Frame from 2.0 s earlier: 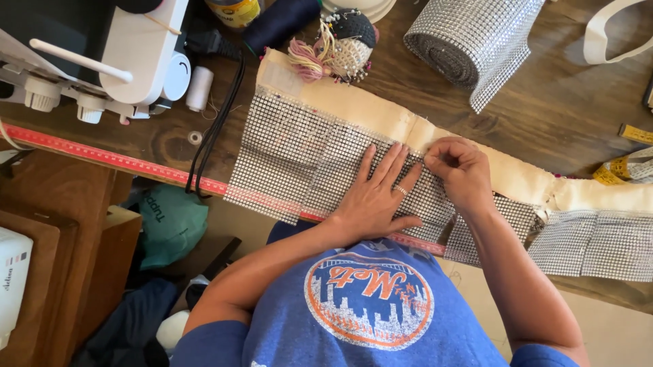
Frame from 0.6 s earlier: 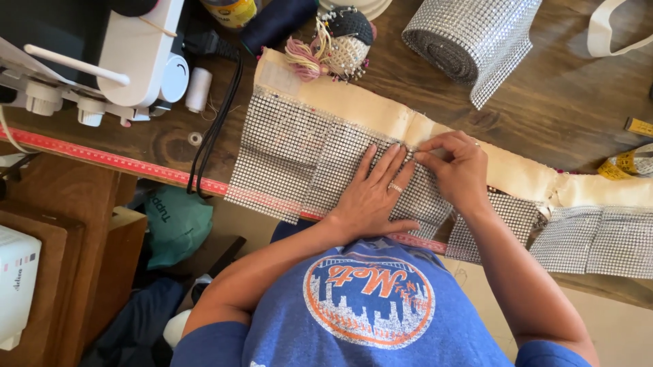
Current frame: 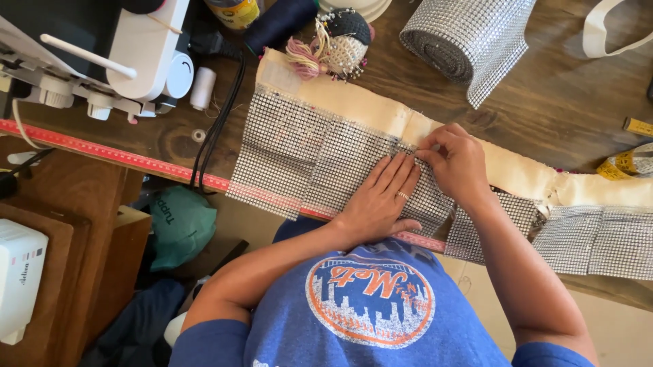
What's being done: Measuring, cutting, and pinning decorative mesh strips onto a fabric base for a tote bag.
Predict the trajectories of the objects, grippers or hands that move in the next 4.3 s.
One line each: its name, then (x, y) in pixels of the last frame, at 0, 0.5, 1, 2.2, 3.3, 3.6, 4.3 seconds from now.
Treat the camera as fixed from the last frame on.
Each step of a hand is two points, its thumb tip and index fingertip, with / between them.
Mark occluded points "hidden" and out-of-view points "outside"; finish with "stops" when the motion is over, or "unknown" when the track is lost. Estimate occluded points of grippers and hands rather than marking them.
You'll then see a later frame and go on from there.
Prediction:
straight sewing pin: hidden hidden (354, 70) (474, 172) (465, 171) stops
left hand: (425, 225)/(419, 167) (414, 195)/(407, 151) (341, 67)/(350, 34) (452, 247)/(465, 176) (461, 242)/(464, 173) (462, 242)/(463, 174) (453, 236)/(459, 175)
right hand: (417, 152)/(423, 148) (401, 126)/(409, 112) (361, 69)/(369, 67) (484, 174)/(482, 173) (474, 175)/(473, 173) (468, 174)/(472, 172) (468, 171)/(468, 170)

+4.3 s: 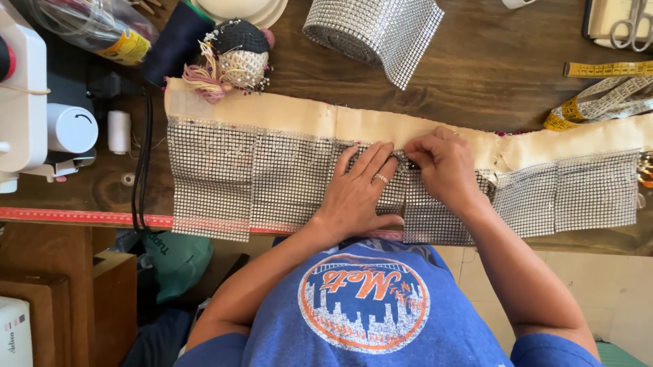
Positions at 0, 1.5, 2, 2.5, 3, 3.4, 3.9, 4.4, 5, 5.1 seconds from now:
left hand: (403, 223)/(395, 160) (403, 220)/(403, 155) (402, 220)/(404, 155) (399, 217)/(404, 155) (405, 221)/(406, 157) (410, 219)/(400, 159) (409, 218)/(400, 158) (412, 215)/(398, 150) (421, 223)/(406, 179) (421, 222)/(406, 188)
right hand: (409, 152)/(409, 151) (408, 152)/(410, 148) (408, 155)/(407, 145) (404, 156)/(404, 144) (407, 155)/(406, 145) (407, 154)/(407, 150) (403, 155)/(408, 145) (409, 155)/(411, 146) (429, 178)/(433, 170) (431, 169)/(435, 161)

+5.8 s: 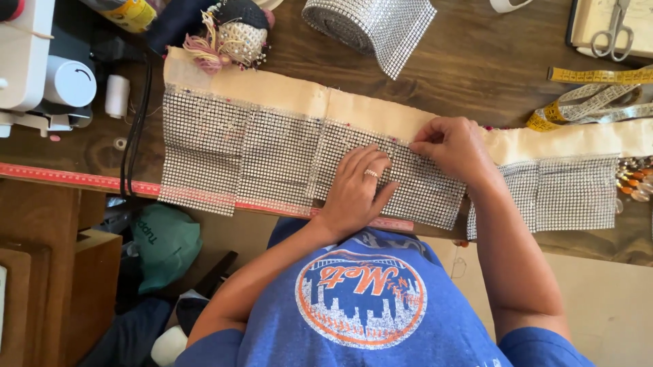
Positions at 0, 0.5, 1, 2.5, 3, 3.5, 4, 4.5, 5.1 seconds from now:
straight sewing pin: hidden hidden hidden (258, 46) (293, 48) (427, 150) (419, 148) stops
left hand: (399, 182)/(389, 166) (415, 196)/(407, 153) (415, 206)/(404, 150) (248, 70)/(228, 0) (247, 69)/(229, 3) (422, 232)/(425, 176) (421, 230)/(423, 163) stops
right hand: (413, 149)/(417, 143) (411, 148)/(415, 140) (459, 166)/(470, 153) (262, 44)/(265, 43) (310, 56)/(314, 57) (438, 155)/(434, 149) (430, 152)/(425, 148) (429, 151)/(424, 149) (425, 148)/(424, 150)

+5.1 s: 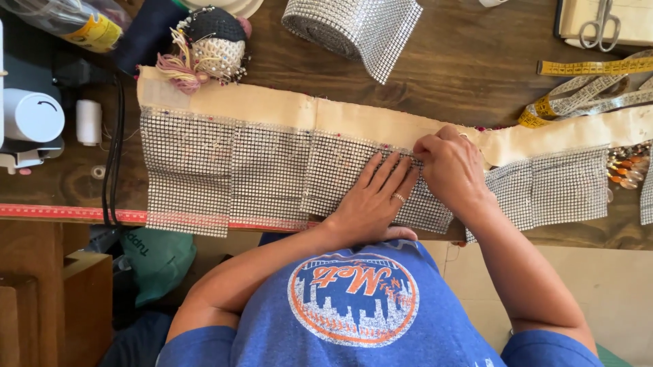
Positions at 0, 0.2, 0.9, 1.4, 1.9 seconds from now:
left hand: (419, 240)/(418, 169) (418, 236)/(409, 170) (394, 143)/(394, 131) (388, 161)/(386, 145) (396, 155)/(392, 152)

